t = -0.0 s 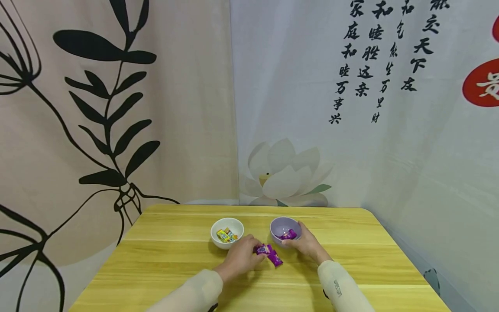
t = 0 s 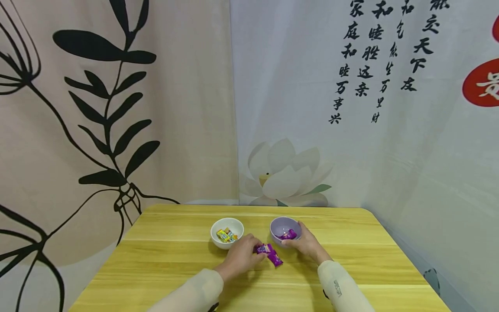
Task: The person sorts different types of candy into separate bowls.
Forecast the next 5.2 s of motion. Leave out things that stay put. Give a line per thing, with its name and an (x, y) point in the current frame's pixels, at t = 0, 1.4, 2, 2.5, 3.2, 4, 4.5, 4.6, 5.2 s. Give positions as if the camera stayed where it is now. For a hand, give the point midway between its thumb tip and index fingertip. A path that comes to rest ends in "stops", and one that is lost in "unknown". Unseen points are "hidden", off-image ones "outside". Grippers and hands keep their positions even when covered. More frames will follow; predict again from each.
left hand: (260, 251) (272, 220) (265, 224) (264, 239) (267, 254) (269, 264) (271, 260) (272, 261) (267, 266)

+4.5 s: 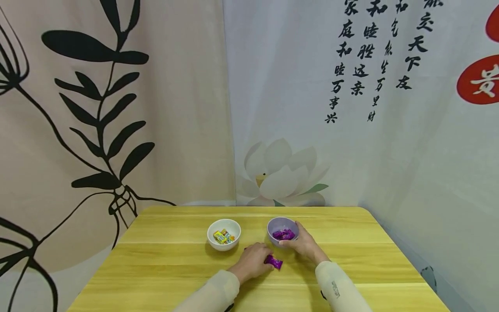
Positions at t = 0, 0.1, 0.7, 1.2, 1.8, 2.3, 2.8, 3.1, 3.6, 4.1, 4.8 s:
purple wrapped candy: (274, 262) (274, 262) (272, 266) (266, 256) (267, 234) (279, 227) hidden hidden hidden hidden hidden
left hand: (268, 261) (269, 262) (264, 267) (259, 258) (261, 237) (273, 226) (268, 227) (264, 236) (254, 252) stops

